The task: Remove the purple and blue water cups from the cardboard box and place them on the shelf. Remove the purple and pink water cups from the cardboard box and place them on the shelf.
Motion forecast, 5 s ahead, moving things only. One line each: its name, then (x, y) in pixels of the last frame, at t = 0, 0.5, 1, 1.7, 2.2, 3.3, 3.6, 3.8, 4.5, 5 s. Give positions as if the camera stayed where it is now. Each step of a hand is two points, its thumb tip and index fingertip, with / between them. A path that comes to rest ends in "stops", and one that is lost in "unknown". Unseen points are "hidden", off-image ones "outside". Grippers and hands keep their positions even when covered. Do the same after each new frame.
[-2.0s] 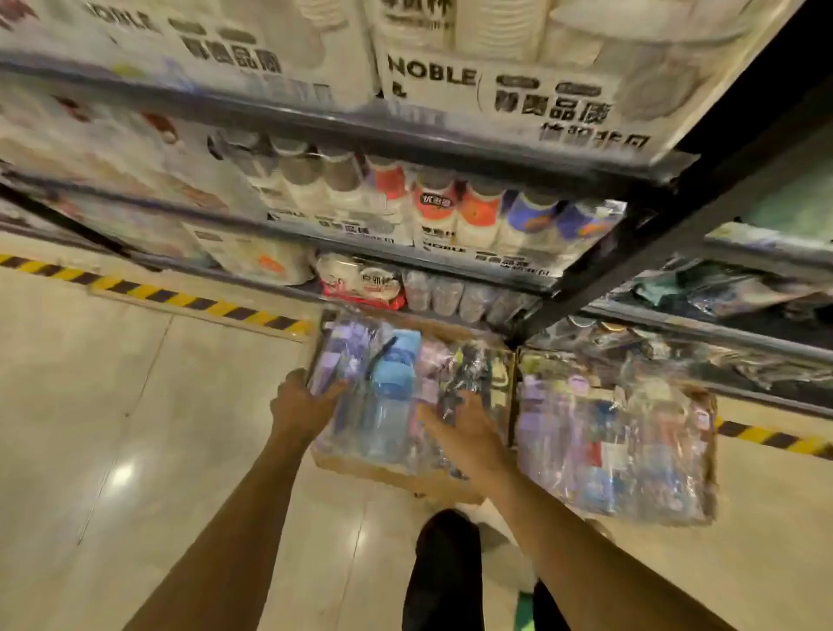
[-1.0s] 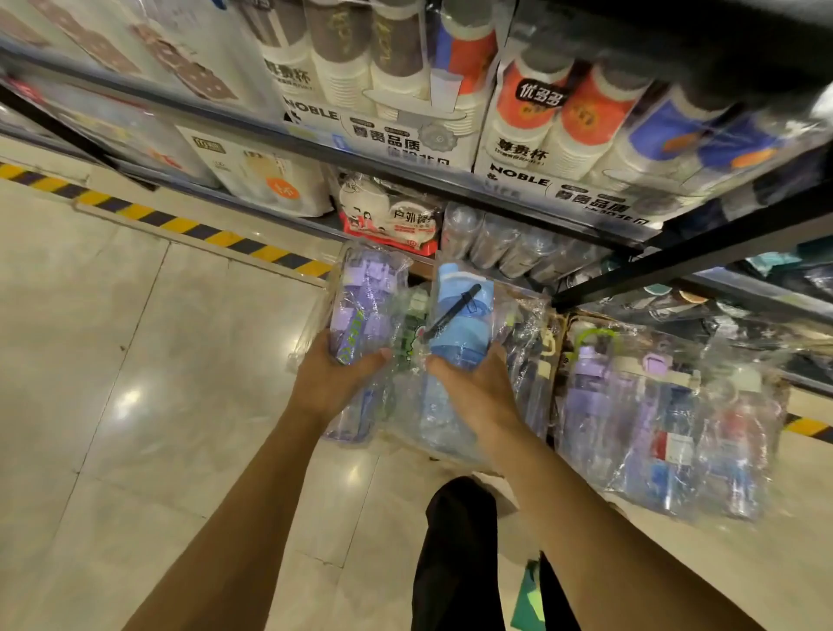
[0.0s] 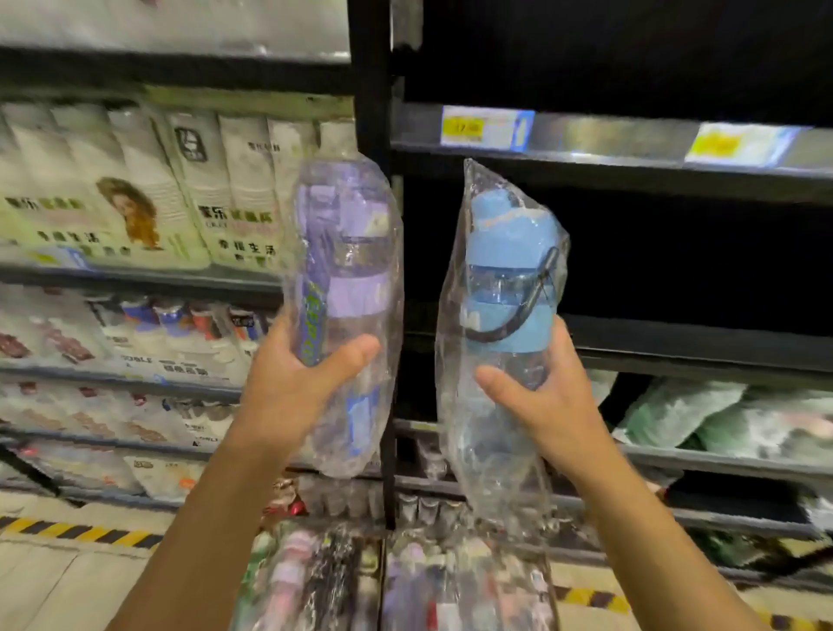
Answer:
light purple water bottle in plastic wrap: (346, 316) outside outside outside outside (485, 0) stops
blue water bottle in plastic wrap: (502, 341) outside outside outside (581, 8) stops
left hand: (362, 340)/(335, 301) outside outside outside (513, 17)/outside (535, 39)/(502, 29) (540, 116)/(498, 90) (517, 224)/(464, 169) (140, 509)/(132, 456) (128, 569)/(128, 542)
right hand: (478, 369)/(506, 301) outside outside outside (555, 29)/outside (623, 33)/(660, 18) (637, 119)/(673, 82) (623, 226)/(652, 167) (276, 487)/(325, 423) (211, 555)/(254, 514)

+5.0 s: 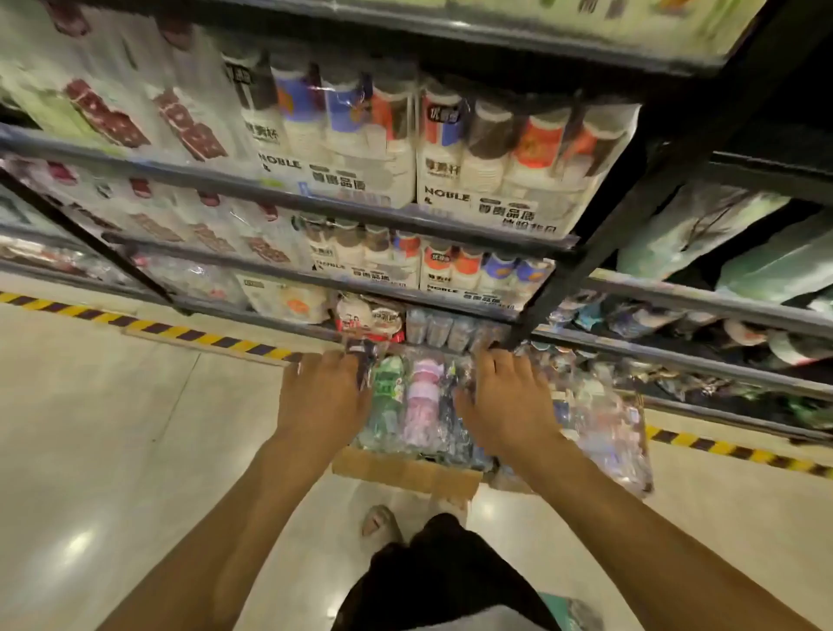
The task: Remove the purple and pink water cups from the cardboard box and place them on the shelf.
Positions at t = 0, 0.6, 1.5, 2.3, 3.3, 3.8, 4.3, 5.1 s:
dark purple ReadyGo water bottle in plastic wrap: (358, 364) (358, 364) (346, 386) (369, 346) hidden hidden hidden outside
pink water bottle in plastic wrap: (422, 403) (422, 403) (422, 396) (479, 368) hidden hidden hidden outside
left hand: (370, 385)/(352, 360) (367, 391)/(342, 387) (359, 398)/(335, 392) (389, 371)/(358, 348) unknown
right hand: (455, 383)/(480, 348) (409, 399)/(445, 389) (405, 407)/(429, 401) (461, 379)/(482, 369) unknown

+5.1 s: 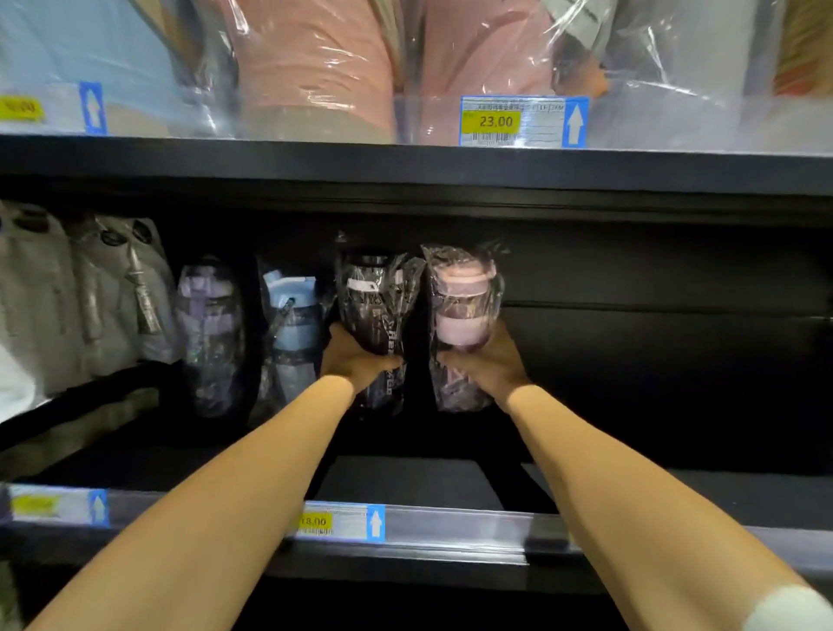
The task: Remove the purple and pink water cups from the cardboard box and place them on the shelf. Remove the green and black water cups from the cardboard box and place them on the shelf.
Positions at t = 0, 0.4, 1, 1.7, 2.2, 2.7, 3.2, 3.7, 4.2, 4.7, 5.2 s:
left hand: (402, 360)/(352, 330) (403, 363)/(359, 339) (401, 365)/(351, 345) (208, 541)/(210, 472) outside unknown
right hand: (440, 360)/(465, 324) (431, 367)/(460, 337) (433, 366)/(470, 345) (334, 544)/(401, 484) outside unknown

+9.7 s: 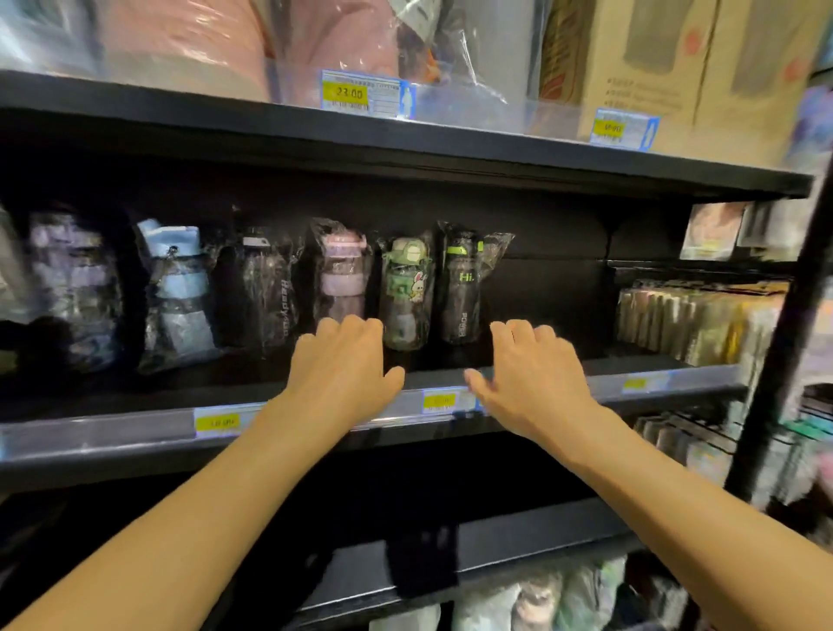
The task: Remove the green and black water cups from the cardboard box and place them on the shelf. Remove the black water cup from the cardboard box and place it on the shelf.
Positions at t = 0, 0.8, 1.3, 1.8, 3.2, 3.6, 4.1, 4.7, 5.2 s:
black water bottle with green-lettered strap in plastic wrap: hidden hidden hidden hidden outside outside outside outside (511, 411)
smoky black water bottle in plastic wrap: hidden hidden outside outside outside outside outside hidden (773, 532)
left hand: (403, 367)/(373, 336) outside unknown
right hand: (464, 370)/(494, 333) outside unknown

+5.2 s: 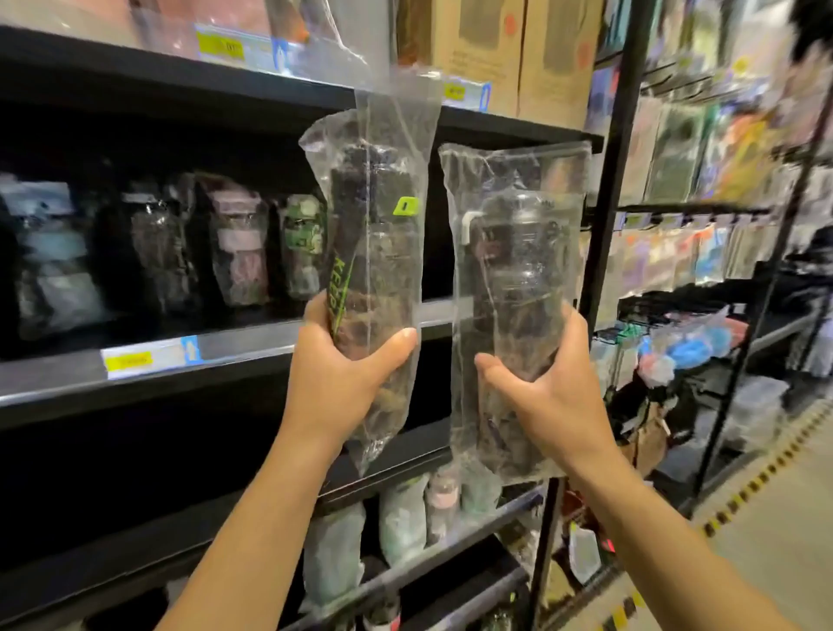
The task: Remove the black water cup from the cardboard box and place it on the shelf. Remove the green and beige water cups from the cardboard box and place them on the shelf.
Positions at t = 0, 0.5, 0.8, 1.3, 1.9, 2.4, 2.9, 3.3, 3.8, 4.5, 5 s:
black water bottle with green-lettered strap in plastic wrap: (374, 280) (413, 199) (426, 203) (425, 219) (409, 229) (410, 232) (414, 232) (414, 232) (414, 232) hidden hidden
smoky black water bottle in plastic wrap: (521, 325) (516, 215) (496, 209) (478, 214) (454, 223) (454, 224) (456, 223) (456, 223) (456, 223) hidden hidden
left hand: (414, 334)/(366, 292) (442, 234)/(404, 210) (453, 236)/(415, 210) (445, 236)/(404, 218) (426, 241)/(382, 233) (425, 242)/(378, 240) (426, 252)/(398, 237) (417, 289)/(392, 277) (363, 554)/(313, 507) unknown
right hand: (477, 359)/(542, 292) (487, 243)/(527, 205) (475, 240)/(498, 207) (462, 222)/(476, 203) (441, 234)/(455, 222) (443, 238)/(459, 224) (468, 253)/(479, 240) (467, 289)/(476, 270) (463, 514)/(468, 453) outside outside

